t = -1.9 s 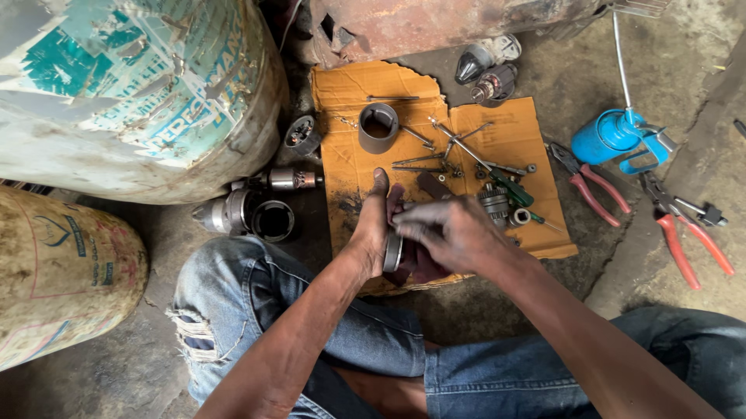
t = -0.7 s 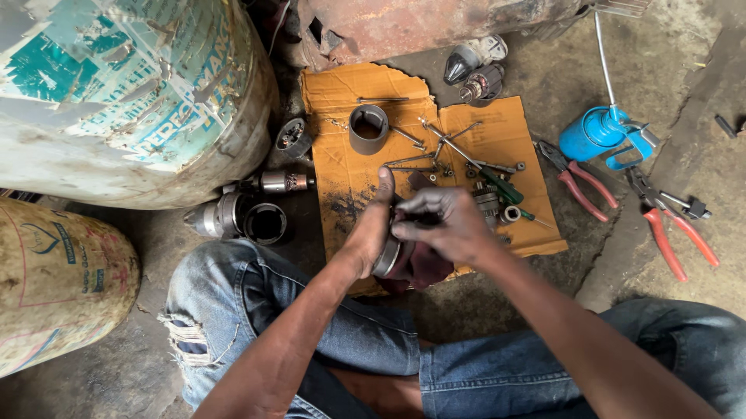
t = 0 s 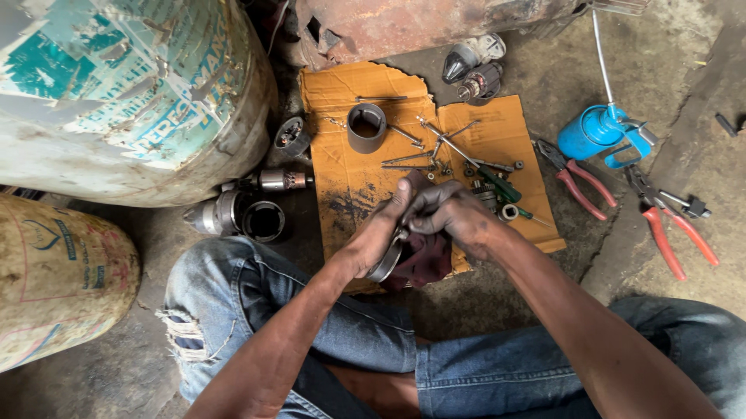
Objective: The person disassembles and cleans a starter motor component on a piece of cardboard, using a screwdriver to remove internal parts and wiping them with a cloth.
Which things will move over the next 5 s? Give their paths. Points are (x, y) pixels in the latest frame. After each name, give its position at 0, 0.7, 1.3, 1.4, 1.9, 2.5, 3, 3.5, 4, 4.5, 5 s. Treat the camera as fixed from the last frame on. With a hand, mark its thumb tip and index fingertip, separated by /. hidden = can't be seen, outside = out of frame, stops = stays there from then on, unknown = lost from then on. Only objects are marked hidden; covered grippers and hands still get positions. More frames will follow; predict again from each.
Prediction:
round metal motor end housing: (387, 257) (387, 259) (384, 259) (385, 259) (379, 243) (384, 222) (389, 224) (380, 220) (394, 230) (387, 223) (370, 196)
maroon cloth: (422, 258) (416, 266) (425, 270) (426, 271) (419, 267) (426, 244) (409, 267) (414, 249) (430, 246) (423, 244) (390, 249)
left hand: (399, 187)/(418, 213) (391, 191)/(417, 223) (373, 181)/(412, 220) (376, 179)/(414, 215) (360, 192)/(396, 198) (379, 173)/(400, 187) (379, 179)/(402, 198) (365, 178)/(392, 184) (391, 181)/(407, 200) (375, 176)/(399, 191) (340, 161)/(378, 168)
right hand: (415, 226)/(408, 220) (421, 224)/(407, 216) (392, 232)/(393, 221) (387, 225)/(388, 216) (394, 224)/(393, 202) (427, 189)/(440, 173) (420, 218)/(393, 184) (440, 216)/(423, 187) (412, 209)/(415, 189) (411, 202)/(412, 191) (371, 267)/(370, 257)

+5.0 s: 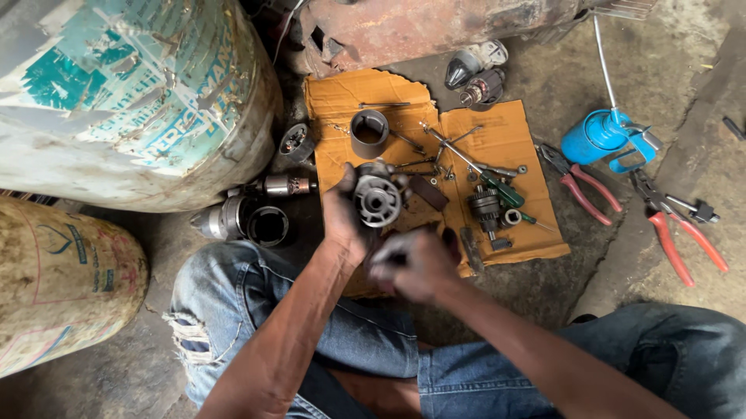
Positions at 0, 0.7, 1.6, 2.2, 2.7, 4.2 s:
round metal motor end housing: (377, 198) (397, 209) (389, 200) (393, 200) (397, 200) (406, 90)
maroon cloth: (396, 250) (406, 253) (404, 266) (417, 257) (417, 261) (398, 239)
left hand: (346, 163)/(385, 170) (392, 167)/(406, 169) (373, 171)/(395, 166) (374, 169)/(390, 172) (373, 163)/(410, 172) (384, 60)/(395, 65)
right hand: (377, 268)/(376, 258) (413, 220)/(418, 212) (395, 224)/(392, 220) (438, 199)/(425, 190) (427, 208)/(423, 195) (427, 252)/(432, 231)

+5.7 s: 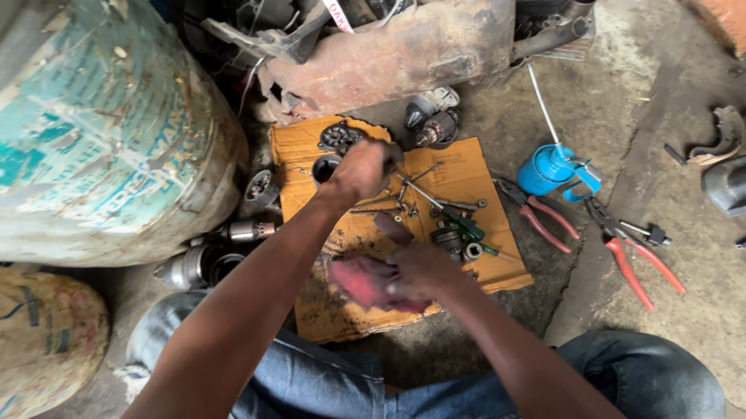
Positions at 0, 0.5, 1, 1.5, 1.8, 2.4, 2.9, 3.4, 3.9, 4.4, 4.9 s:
maroon cloth: (366, 280) (393, 244) (379, 262) (380, 274) (392, 267) (407, 236) (383, 271) (365, 284) (398, 260) (363, 278) (382, 252)
long steel bolt: hidden hidden (354, 238) (353, 237) (352, 236) (351, 235) (349, 242) (348, 247) (339, 247) (340, 244) (357, 251)
left hand: (380, 175)/(394, 161) (355, 228)/(361, 221) (352, 223)/(342, 213) (354, 239)/(357, 266) (350, 239)/(351, 264) (325, 221)/(324, 252) (331, 238)/(336, 239) (333, 230)/(335, 228) (321, 224)/(329, 213) (327, 226)/(332, 217) (359, 252)/(357, 223)
right hand: (394, 290)/(406, 275) (394, 242)/(384, 217) (374, 253)/(389, 239) (384, 267)/(384, 250) (390, 263)/(395, 249) (410, 231)/(416, 221) (377, 250)/(373, 249) (360, 266)/(368, 260) (387, 239)/(388, 236) (354, 261)/(358, 262) (379, 250)/(380, 233)

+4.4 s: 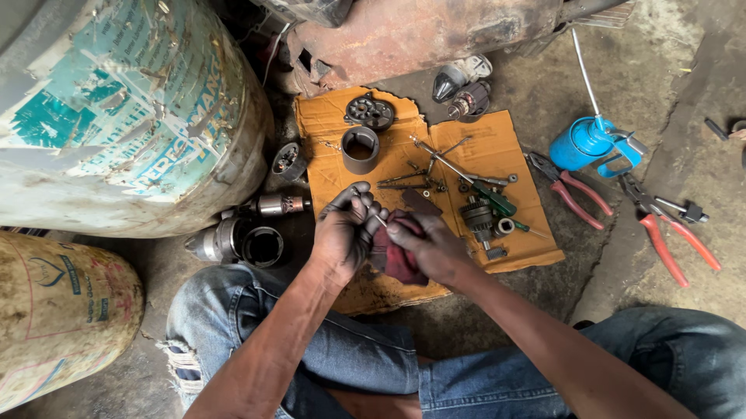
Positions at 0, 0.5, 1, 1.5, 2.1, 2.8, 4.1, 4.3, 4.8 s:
maroon cloth: (396, 250) (420, 223) (413, 243) (429, 244) (418, 251) (403, 247) (436, 219) (420, 241) (419, 223)
long steel bolt: (375, 215) (393, 222) (384, 233) (394, 156) (413, 148) stops
left hand: (363, 196)/(367, 188) (395, 223)/(392, 194) (380, 241)/(375, 236) (392, 177)/(391, 160) (418, 121)/(405, 108) (412, 121)/(403, 121) (400, 238)/(400, 221) (402, 211)/(393, 207) (398, 208)/(400, 209)
right hand: (388, 233)/(390, 235) (418, 221)/(418, 204) (411, 218)/(408, 205) (417, 237)/(425, 224) (405, 239)/(418, 231) (399, 231)/(404, 218) (429, 214)/(428, 195) (409, 244)/(409, 209) (415, 226)/(419, 198)

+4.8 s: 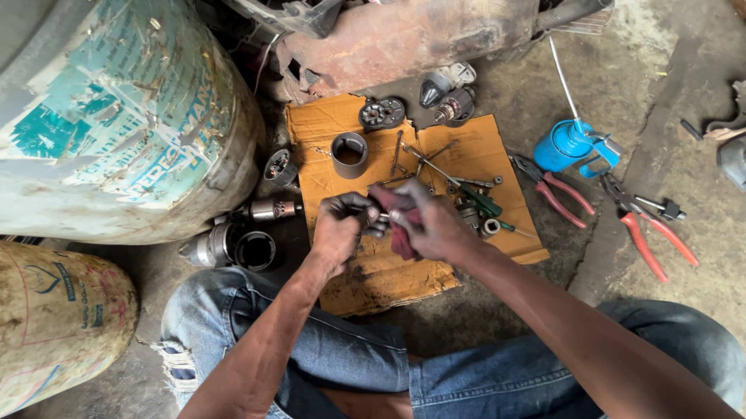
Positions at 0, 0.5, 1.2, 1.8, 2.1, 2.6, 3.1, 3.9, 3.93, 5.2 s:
maroon cloth: (400, 221) (422, 215) (395, 246) (391, 243) (419, 216) (401, 252) (409, 249) (404, 265) (405, 266) (421, 257)
long steel bolt: (375, 214) (372, 212) (363, 200) (378, 211) (385, 217) hidden hidden hidden hidden (397, 147)
green-handled screwdriver: (456, 184) (456, 184) (456, 184) (456, 184) (456, 184) (456, 184) (456, 184) (459, 177) (461, 177) (338, 191)
left hand: (379, 207)/(380, 208) (366, 208)/(371, 203) (363, 193)/(372, 193) (365, 242)/(359, 240) (367, 239)/(384, 226) (371, 236)/(379, 225) (402, 155)/(391, 143) (400, 162)/(410, 152) (400, 161)/(410, 152) (299, 157)/(308, 156)
right hand: (395, 224)/(399, 197) (409, 201)/(407, 190) (395, 206)/(397, 223) (387, 212)/(394, 222) (408, 197)/(415, 205) (398, 208)/(403, 213) (395, 231)/(408, 212) (389, 251)/(414, 243) (389, 251)/(413, 243) (406, 235)/(407, 239)

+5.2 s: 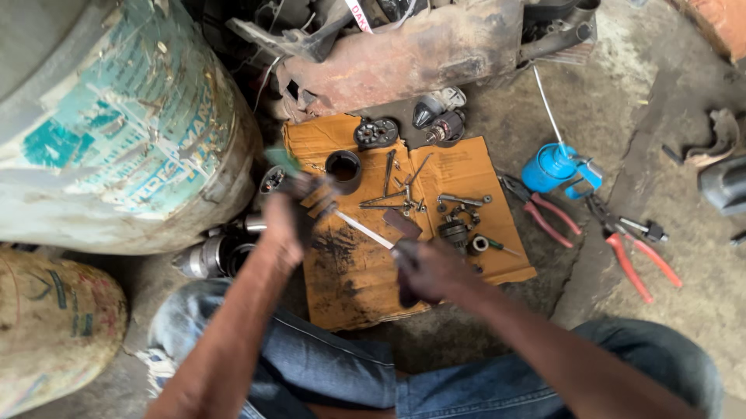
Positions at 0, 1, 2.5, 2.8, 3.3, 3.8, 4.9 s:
maroon cloth: (410, 277) (403, 247) (456, 210) (421, 245) (408, 242) stops
green-handled screwdriver: (332, 209) (392, 213) (438, 228) (413, 246) (439, 231) (415, 287) (418, 269)
round brush holder cap: (274, 182) (274, 182) (274, 182) (277, 178) (335, 194) (354, 242) (353, 239)
left hand: (297, 175)/(306, 174) (354, 210)/(364, 215) (314, 185)/(269, 170) (287, 193)/(280, 182) (334, 216)/(320, 174) (347, 271)/(347, 213) (338, 268)/(353, 216)
right hand: (397, 254)/(397, 259) (392, 220)/(396, 213) (466, 155)/(454, 191) (405, 200)/(413, 209) (428, 184)/(420, 198) (405, 299)/(389, 269) (422, 283)/(419, 268)

